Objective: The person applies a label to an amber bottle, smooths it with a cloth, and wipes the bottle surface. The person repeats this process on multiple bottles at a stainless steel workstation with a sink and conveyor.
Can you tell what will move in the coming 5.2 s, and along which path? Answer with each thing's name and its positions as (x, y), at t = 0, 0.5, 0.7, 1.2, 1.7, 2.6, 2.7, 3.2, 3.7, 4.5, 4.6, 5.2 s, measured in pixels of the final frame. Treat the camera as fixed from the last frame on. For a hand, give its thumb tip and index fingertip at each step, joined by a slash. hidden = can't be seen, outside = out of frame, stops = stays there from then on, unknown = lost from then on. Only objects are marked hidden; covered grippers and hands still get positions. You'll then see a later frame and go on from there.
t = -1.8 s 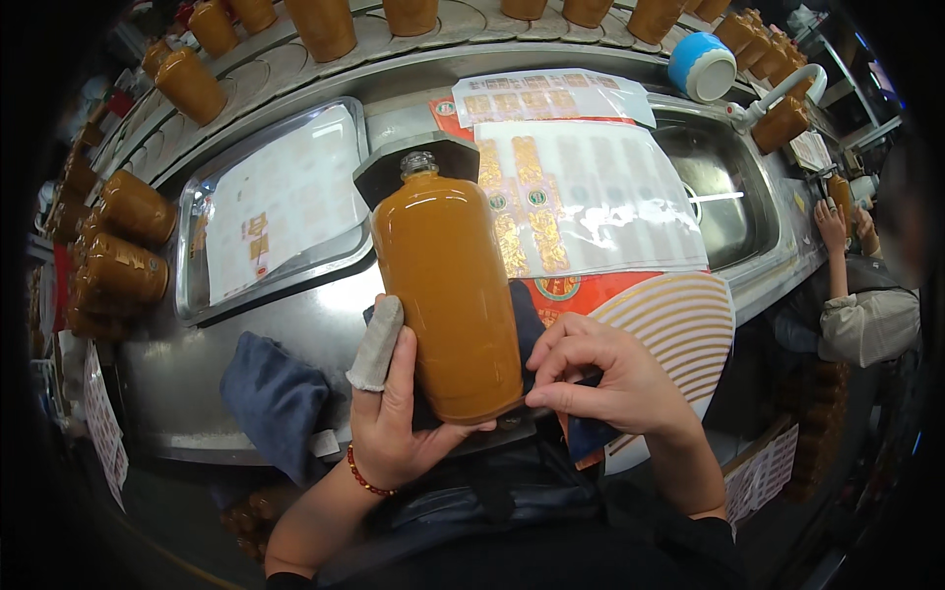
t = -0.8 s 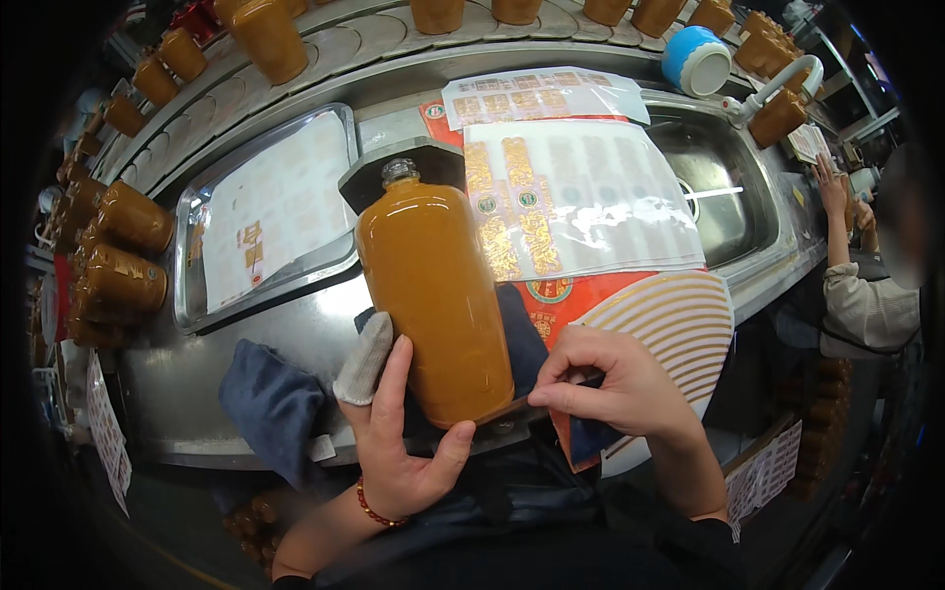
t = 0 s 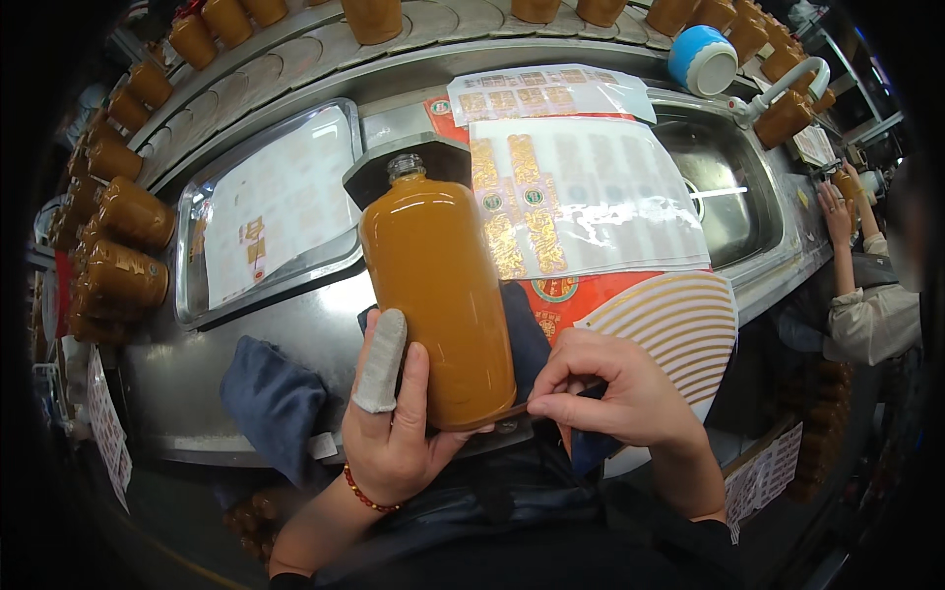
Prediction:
dark blue squeegee card: (592, 440) (579, 436) (579, 434) (578, 431) (578, 436) (582, 412) (584, 396) (546, 413) (559, 415) (544, 427) (542, 429) (544, 442)
thin gold label strip: (502, 416) (496, 417) (495, 417) (496, 418) (496, 419) (480, 423) (480, 423) (476, 422) (484, 421) (493, 417) stops
left hand: (487, 414)/(419, 340) (475, 418)/(394, 341) (472, 427)/(415, 367) (507, 429)/(512, 405) (487, 404)/(416, 330) (471, 428)/(380, 326) (476, 438)/(372, 333) (477, 427)/(388, 335) (476, 428)/(390, 336) (498, 428)/(407, 332) (499, 428)/(411, 332) (497, 438)/(421, 349)
right hand: (535, 411)/(542, 401) (525, 405)/(534, 398) (523, 404)/(533, 398) (522, 402)/(531, 393) (520, 410)/(530, 403) (550, 373)/(545, 376) (569, 352)/(556, 352) (541, 421)/(539, 386) (555, 429)/(554, 394) (549, 394)/(532, 394) (548, 390)/(530, 403) (500, 443)/(507, 418)

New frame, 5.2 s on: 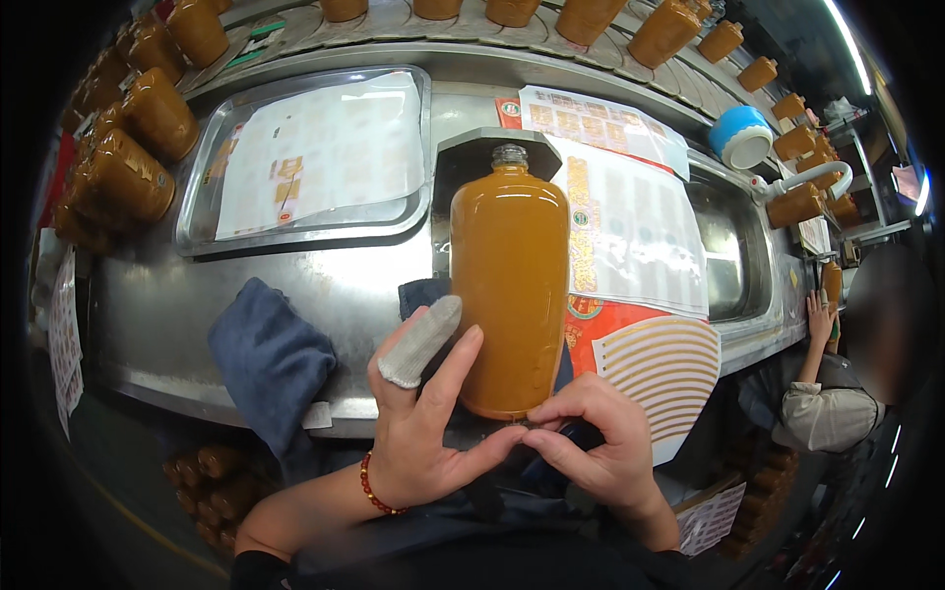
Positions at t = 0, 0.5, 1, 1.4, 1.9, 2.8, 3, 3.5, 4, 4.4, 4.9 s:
amber glazed bottle: (509, 289) (511, 290) (513, 289) (515, 289) (511, 290) (487, 284) (482, 285) (489, 288) (493, 285) (493, 286) (480, 282)
dark blue squeegee card: (567, 442) (578, 444) (576, 445) (574, 439) (573, 438) (603, 440) (604, 442) (581, 442) (581, 442) (578, 442) (564, 423)
left hand: (516, 434)/(474, 334) (496, 435)/(460, 339) (501, 420)/(482, 333) (499, 420)/(476, 330) (500, 421)/(476, 334) (480, 436)/(500, 434) (508, 428)/(529, 418) (482, 426)/(455, 344) (490, 409)/(480, 333) (500, 402)/(489, 327) (451, 436)/(460, 410)
right hand: (523, 439)/(535, 416) (542, 436)/(549, 419) (534, 438)/(546, 425) (538, 417)/(551, 411) (534, 417)/(552, 411) (591, 402)/(595, 391) (590, 407)/(594, 395) (560, 409)/(563, 393) (560, 410)/(564, 394) (563, 404)/(561, 394) (560, 420)/(567, 391)

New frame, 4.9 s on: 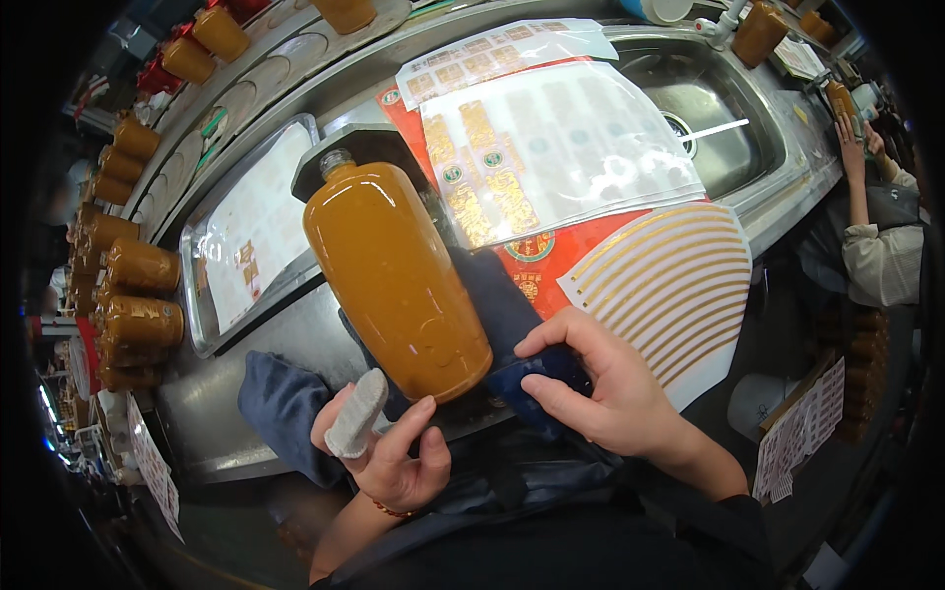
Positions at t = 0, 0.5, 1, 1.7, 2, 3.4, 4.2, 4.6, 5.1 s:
dark blue squeegee card: (534, 386) (529, 389) (524, 392) (521, 392) hidden (537, 381) (575, 374) (548, 418) (537, 424)
left hand: (432, 429)/(425, 403) (457, 422)/(461, 398) (461, 417)/(469, 393) (460, 413)/(471, 396) (459, 410)/(473, 394) (460, 425)/(468, 419) (472, 416)/(487, 404) (441, 418)/(375, 356) (452, 405)/(353, 326)

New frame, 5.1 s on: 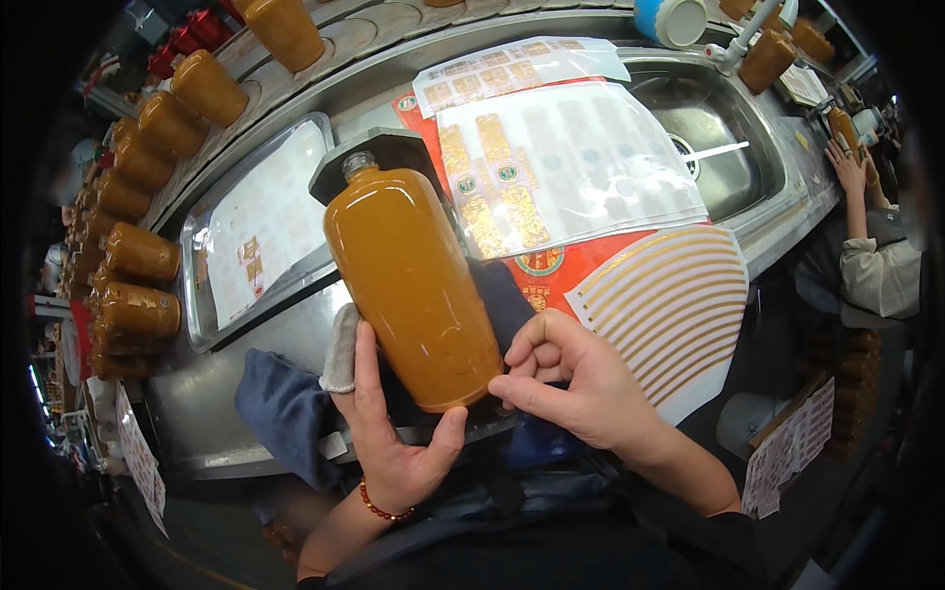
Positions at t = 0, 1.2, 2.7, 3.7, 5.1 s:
dark blue squeegee card: (543, 432) (554, 391) (532, 391) (586, 372) (565, 375)
left hand: (459, 412)/(364, 329) (469, 393)/(408, 314) (459, 388)/(391, 306) (481, 385)/(396, 302) (501, 387)/(421, 302)
right hand: (496, 389)/(512, 365) (541, 385)/(553, 347) (560, 435)/(515, 435) (575, 366)/(587, 344) (557, 368)/(562, 354)

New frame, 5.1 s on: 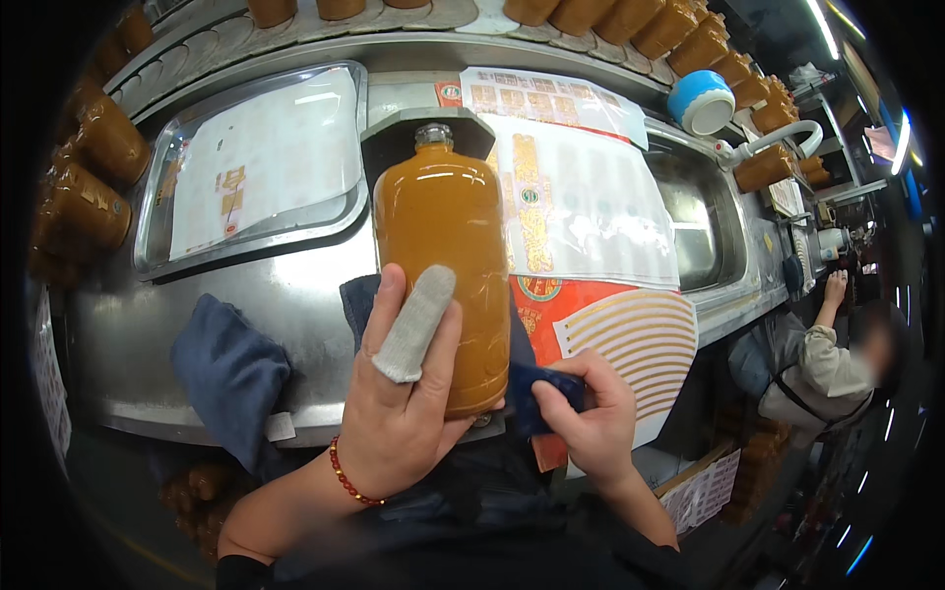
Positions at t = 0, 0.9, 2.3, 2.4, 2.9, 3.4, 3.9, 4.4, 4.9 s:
dark blue squeegee card: (543, 397) (557, 304) (543, 292) (543, 308) (534, 316) (542, 307) stops
left hand: (483, 398)/(456, 300) (406, 426)/(421, 424) (420, 435)/(447, 430) (426, 433)/(454, 429) (432, 434)/(459, 428) (421, 439)/(451, 434) (414, 439)/(440, 428) (444, 435)/(467, 426) (443, 422)/(446, 392)
right hand: (536, 389)/(544, 377) (506, 248)/(475, 246) (464, 256)/(433, 225) (439, 264)/(436, 225) (420, 273)/(430, 214) (447, 257)/(430, 212) (471, 257)/(442, 200) (445, 256)/(432, 203) (469, 260)/(438, 191)

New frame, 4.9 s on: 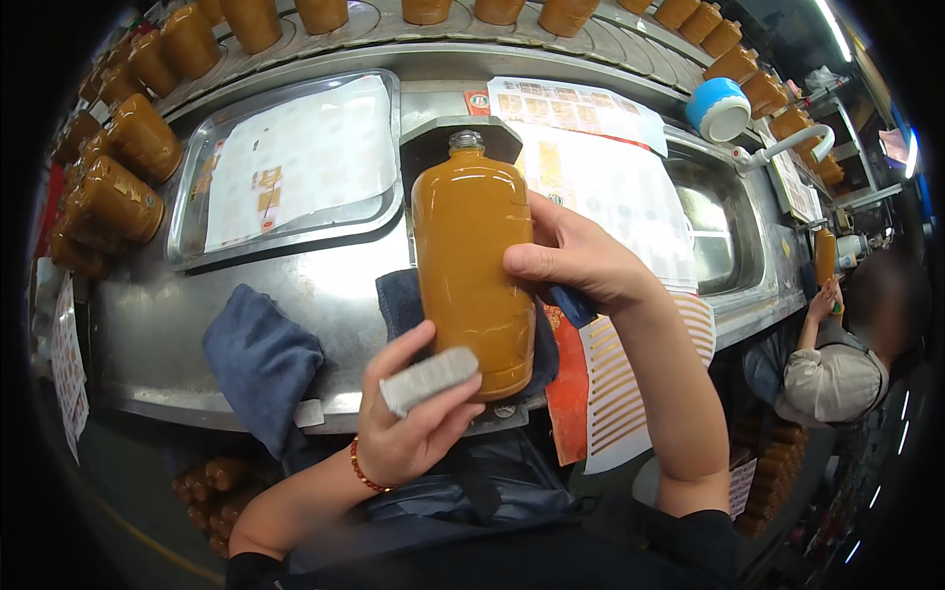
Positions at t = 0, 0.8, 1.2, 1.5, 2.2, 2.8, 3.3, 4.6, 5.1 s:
dark blue squeegee card: (570, 304) (553, 322) (579, 323) (565, 330) (560, 330) (559, 332) (583, 343) (577, 347) (565, 351)
left hand: (470, 413)/(474, 381) (482, 412)/(500, 401) (491, 401)/(498, 378) (446, 426)/(472, 423) (448, 435)/(479, 429) (462, 437)/(495, 423) (481, 406)/(486, 380) (457, 410)/(472, 395) (488, 403)/(517, 390)
right hand: (501, 253)/(471, 193) (460, 266)/(466, 201) (492, 274)/(509, 195) (479, 281)/(487, 194) (475, 283)/(481, 196) (475, 285)/(480, 204) (497, 301)/(510, 200) (505, 310)/(505, 233) (496, 308)/(488, 230)

